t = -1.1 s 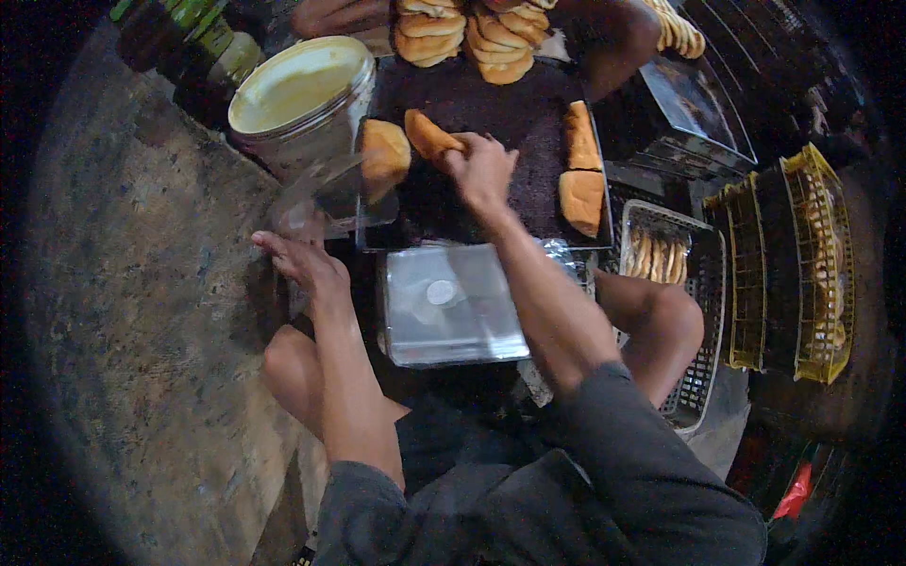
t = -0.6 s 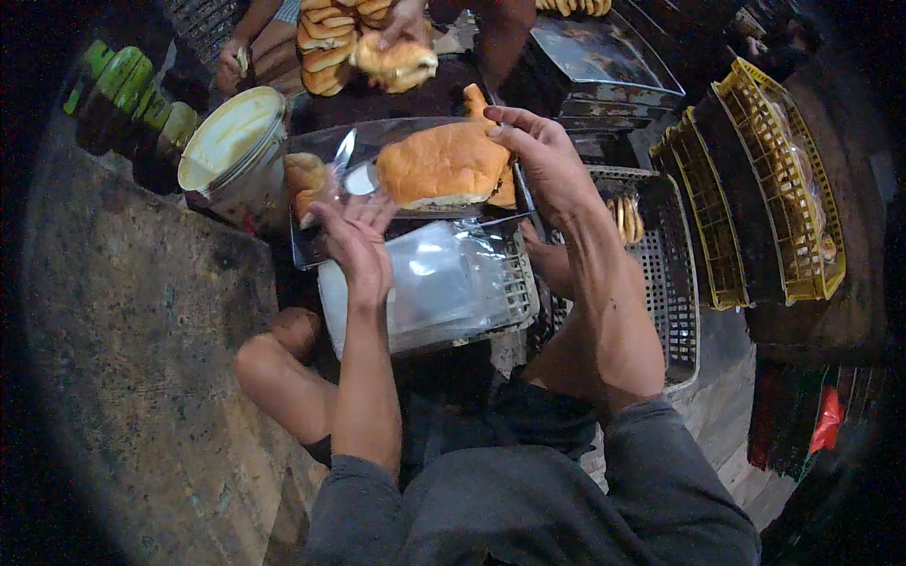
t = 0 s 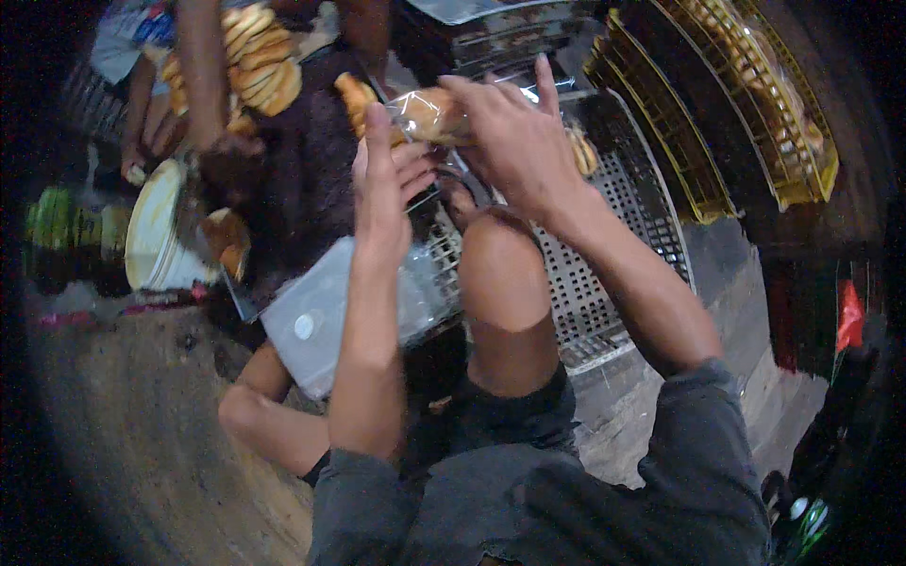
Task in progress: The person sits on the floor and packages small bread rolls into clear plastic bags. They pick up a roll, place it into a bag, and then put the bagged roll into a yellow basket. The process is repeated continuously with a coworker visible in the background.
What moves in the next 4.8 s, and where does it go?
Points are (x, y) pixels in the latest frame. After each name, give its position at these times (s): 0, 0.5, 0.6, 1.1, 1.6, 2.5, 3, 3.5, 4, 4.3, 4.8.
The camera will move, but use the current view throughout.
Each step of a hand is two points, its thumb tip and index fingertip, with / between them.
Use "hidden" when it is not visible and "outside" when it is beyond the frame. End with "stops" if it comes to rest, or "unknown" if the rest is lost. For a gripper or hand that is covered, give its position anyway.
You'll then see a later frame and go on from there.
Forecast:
golden filled bread roll: (429, 115) (599, 154) stops
golden filled bread roll: hidden (241, 217) (241, 217) (241, 217) (241, 217) (342, 188) (490, 139) (601, 148) stops
golden filled bread roll: hidden hidden hidden hidden hidden hidden hidden (234, 222) (234, 222) (234, 222) (360, 192)
clear plastic bag: (432, 115) (597, 151) stops
clear plastic bag: hidden (353, 314) (356, 313) (328, 165) (199, 291) (332, 195) (488, 140) (601, 148) stops
clear plastic bag: hidden hidden hidden hidden hidden hidden hidden (352, 310) (317, 213) (210, 283) (264, 238)
left hand: (376, 115)/(408, 127) (378, 323)/(344, 338) (380, 320)/(351, 335) (337, 207)/(355, 204) (177, 347)/(192, 334) (260, 241)/(291, 198) (420, 193)/(416, 212) (373, 310)/(364, 330) (214, 250)/(230, 241) (156, 336)/(174, 323) (174, 298)/(193, 267)
right hand: (476, 144)/(468, 92) (599, 138)/(614, 135) (588, 118)/(602, 116) (409, 178)/(414, 176) (245, 251)/(256, 214) (370, 169)/(380, 111) (514, 167)/(523, 136) (495, 115)/(491, 81) (296, 212)/(310, 221) (243, 248)/(256, 196) (358, 150)/(352, 131)

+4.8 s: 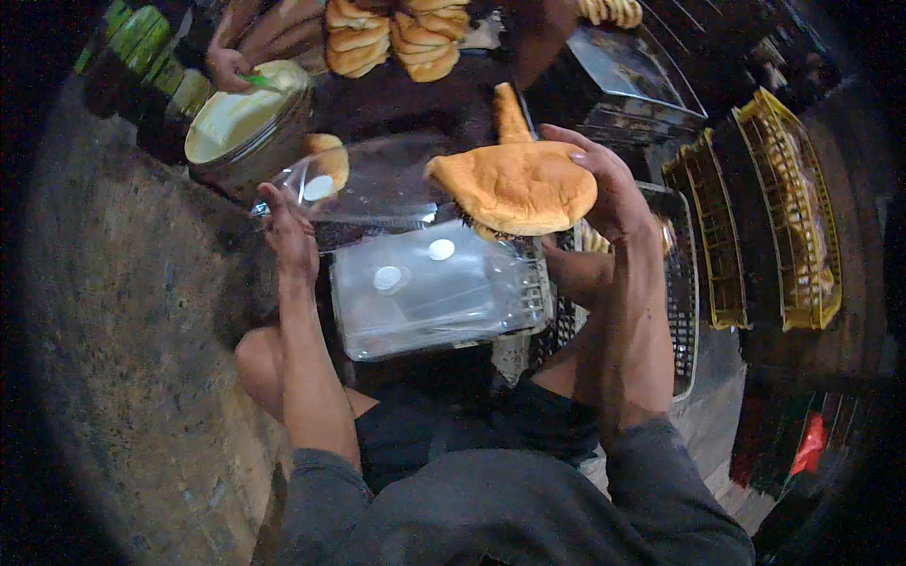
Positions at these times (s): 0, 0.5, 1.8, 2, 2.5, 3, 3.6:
golden filled bread roll: (514, 187) (448, 157) (671, 236) stops
golden filled bread roll: hidden hidden (350, 145) (350, 145) (350, 145) (350, 145) (388, 145)
clear plastic bag: (361, 184) (448, 143) (671, 236) stops
clear plastic bag: hidden hidden (446, 194) (520, 190) (503, 185) (357, 150) (264, 175)
left hand: (262, 188)/(289, 170) (400, 172)/(423, 154) (464, 303)/(431, 296) (494, 301)/(464, 307) (424, 159)/(454, 162) (295, 163)/(309, 160) (223, 228)/(243, 203)
right hand: (564, 156)/(536, 135) (528, 207)/(568, 137) (520, 186)/(517, 184) (565, 186)/(562, 178) (559, 219)/(565, 207) (421, 165)/(421, 174) (411, 148)/(427, 136)

